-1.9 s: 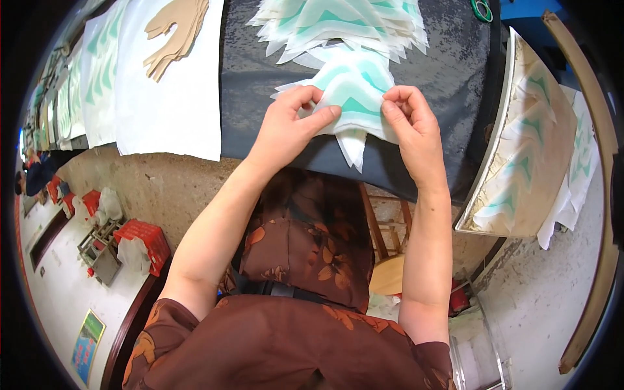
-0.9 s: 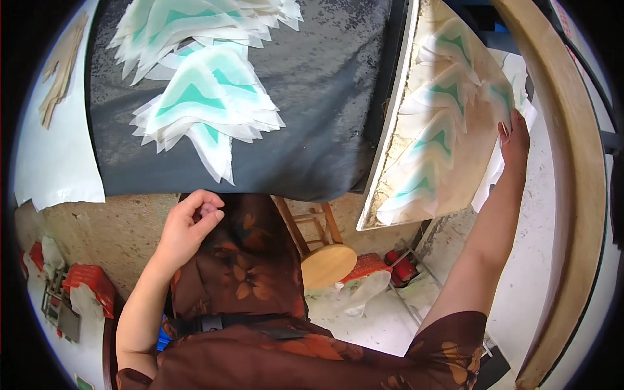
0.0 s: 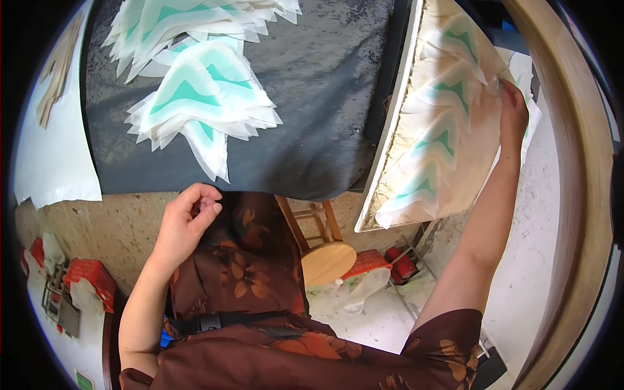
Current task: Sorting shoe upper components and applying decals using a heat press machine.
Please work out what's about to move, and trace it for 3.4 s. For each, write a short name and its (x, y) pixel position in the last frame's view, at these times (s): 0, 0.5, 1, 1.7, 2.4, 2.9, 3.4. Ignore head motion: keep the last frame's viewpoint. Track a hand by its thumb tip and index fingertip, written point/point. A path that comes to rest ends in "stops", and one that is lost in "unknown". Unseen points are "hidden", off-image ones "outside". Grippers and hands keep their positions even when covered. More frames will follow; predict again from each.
white shoe upper piece with green chevron: (184, 93) (184, 93) (184, 93) (191, 93) (187, 94) (171, 104) (206, 105)
left hand: (218, 208)/(215, 201) (210, 204)/(207, 199) (172, 148)/(166, 128) (177, 118)/(168, 92) (176, 119)/(169, 98) (168, 111)/(161, 85) (170, 144)/(181, 104)
right hand: (508, 91)/(504, 82) (504, 92)/(503, 84) (505, 130)/(509, 113) (222, 101)/(235, 94) (211, 87)/(228, 61) (187, 97)/(197, 90) (256, 82)/(259, 82)

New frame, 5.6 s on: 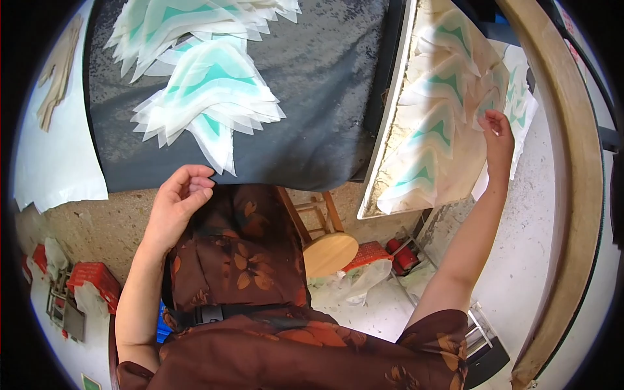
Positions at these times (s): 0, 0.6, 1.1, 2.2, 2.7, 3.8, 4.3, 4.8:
white shoe upper piece with green chevron: (214, 75) (214, 75) (213, 76) (242, 114) (480, 175) (476, 137) hidden hidden
left hand: (207, 192)/(209, 175) (173, 153)/(174, 138) (195, 115)/(182, 68) (215, 139)/(210, 140) (272, 227)/(273, 216) (235, 199)/(233, 190) (211, 182)/(211, 171) (183, 112)/(171, 85)
right hand: (483, 119)/(487, 112) (496, 129)/(504, 121) (265, 79)/(274, 59) (280, 98)/(282, 95) (505, 174)/(502, 167) (487, 132)/(485, 131) (500, 149)/(505, 144) (253, 95)/(261, 77)

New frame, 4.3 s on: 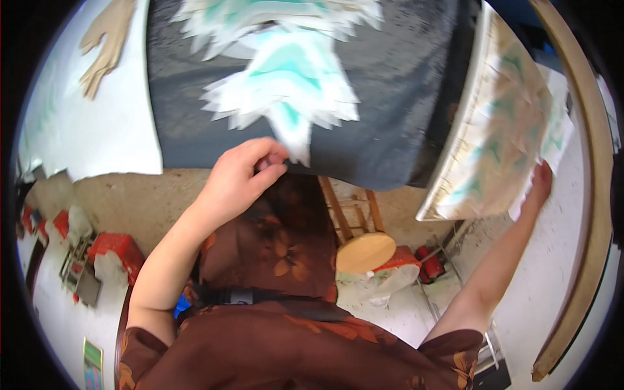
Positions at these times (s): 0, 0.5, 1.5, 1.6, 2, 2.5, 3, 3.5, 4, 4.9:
white shoe upper piece with green chevron: (290, 68) (279, 69) (274, 87) (276, 88) (286, 95) (315, 113) (323, 139) (336, 150) (435, 208) (501, 177)
left hand: (279, 171)/(278, 160) (253, 99)/(242, 71) (252, 99)/(245, 84) (251, 99)/(247, 86) (259, 114)/(249, 78) (278, 129)/(278, 114) (308, 145)/(308, 142) (320, 155)/(318, 153) (382, 228)/(387, 208) (312, 199)/(312, 189)
right hand: (536, 166)/(541, 161) (329, 92)/(336, 75) (304, 85)/(319, 70) (306, 83)/(320, 67) (314, 87)/(319, 83) (362, 122)/(357, 111) (367, 144)/(374, 133) (377, 142)/(375, 135) (461, 205)/(462, 199) (512, 176)/(512, 174)

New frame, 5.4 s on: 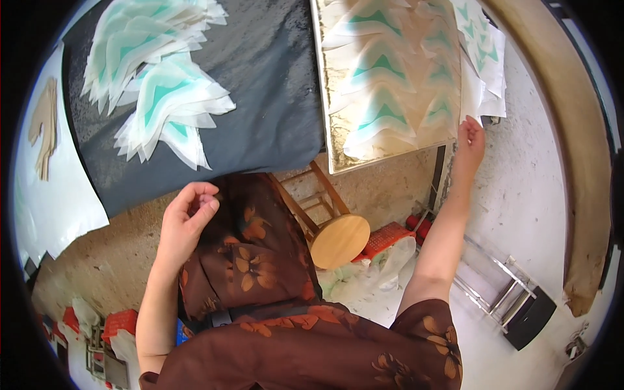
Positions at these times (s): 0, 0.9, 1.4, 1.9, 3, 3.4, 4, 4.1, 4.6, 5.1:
left hand: (215, 204)/(215, 193) (197, 243)/(196, 235) (189, 260)/(187, 253) (219, 253)/(215, 245) (221, 243)/(217, 236) (238, 226)/(233, 218) (226, 241)/(220, 233) (235, 238)/(229, 228) (334, 211)/(330, 195) (433, 175)/(431, 164)
right hand: (463, 126)/(466, 118) (436, 125)/(443, 112) (444, 119)/(449, 107) (420, 24)/(426, 13) (473, 80)/(480, 69) (454, 73)/(455, 62) (453, 38)/(454, 30) (457, 48)/(456, 39) (474, 120)/(475, 118) (475, 104)/(472, 107)

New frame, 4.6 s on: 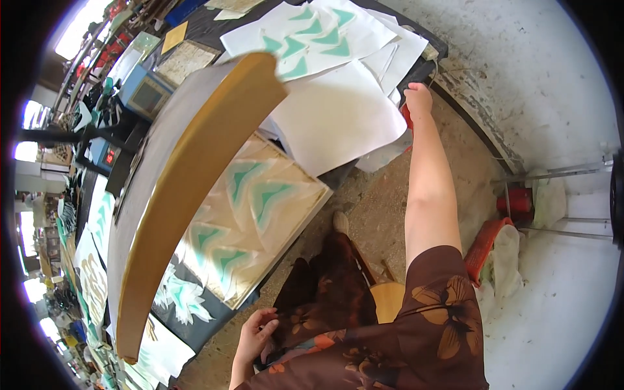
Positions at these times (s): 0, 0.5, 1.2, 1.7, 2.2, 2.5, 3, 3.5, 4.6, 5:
large white paper cover sheet: (408, 54) (408, 47) (404, 9) (533, 84) (389, 316) (439, 328) outside outside (253, 385) (278, 386)
left hand: (274, 321)/(272, 311) (327, 252)/(324, 240) (332, 236)/(328, 225) (347, 224)/(352, 219) (418, 260)/(420, 238) (414, 371)/(450, 364) (304, 388)/outside (285, 378)/(298, 381) (277, 387)/(284, 384) (252, 389)/(256, 389)
right hand: (406, 91)/(409, 85) (398, 71)/(405, 74) outside (587, 106)/(587, 101) (413, 337)/(409, 331) (509, 282)/(506, 260) (433, 358)/(440, 351) (335, 371)/(331, 350) (235, 190)/(220, 184) (316, 269)/(320, 265)

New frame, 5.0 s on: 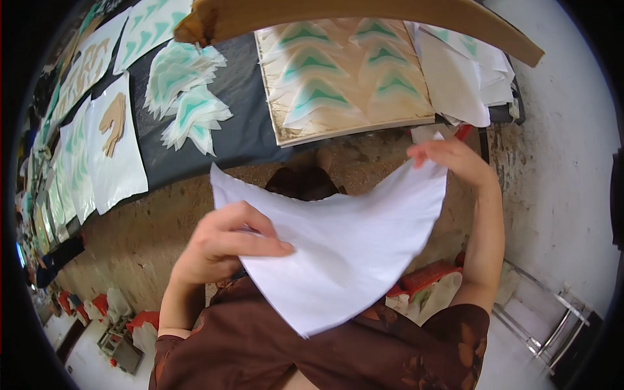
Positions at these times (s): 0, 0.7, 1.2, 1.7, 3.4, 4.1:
large white paper cover sheet: (336, 249) (331, 144) (357, 113) hidden (238, 89) (238, 89)
heat press upper platen with lever handle: (371, 10) (371, 10) (371, 10) (371, 10) (328, 30) (332, 50)
left hand: (259, 252)/(287, 248) (229, 149)/(230, 134) (227, 60)/(228, 57) (203, 98)/(201, 97) (232, 189)/(232, 183) (98, 384)/outside
right hand: (426, 152)/(415, 156) (451, 171)/(450, 165) (461, 50)/(454, 49) (450, 64)/(442, 62) unknown

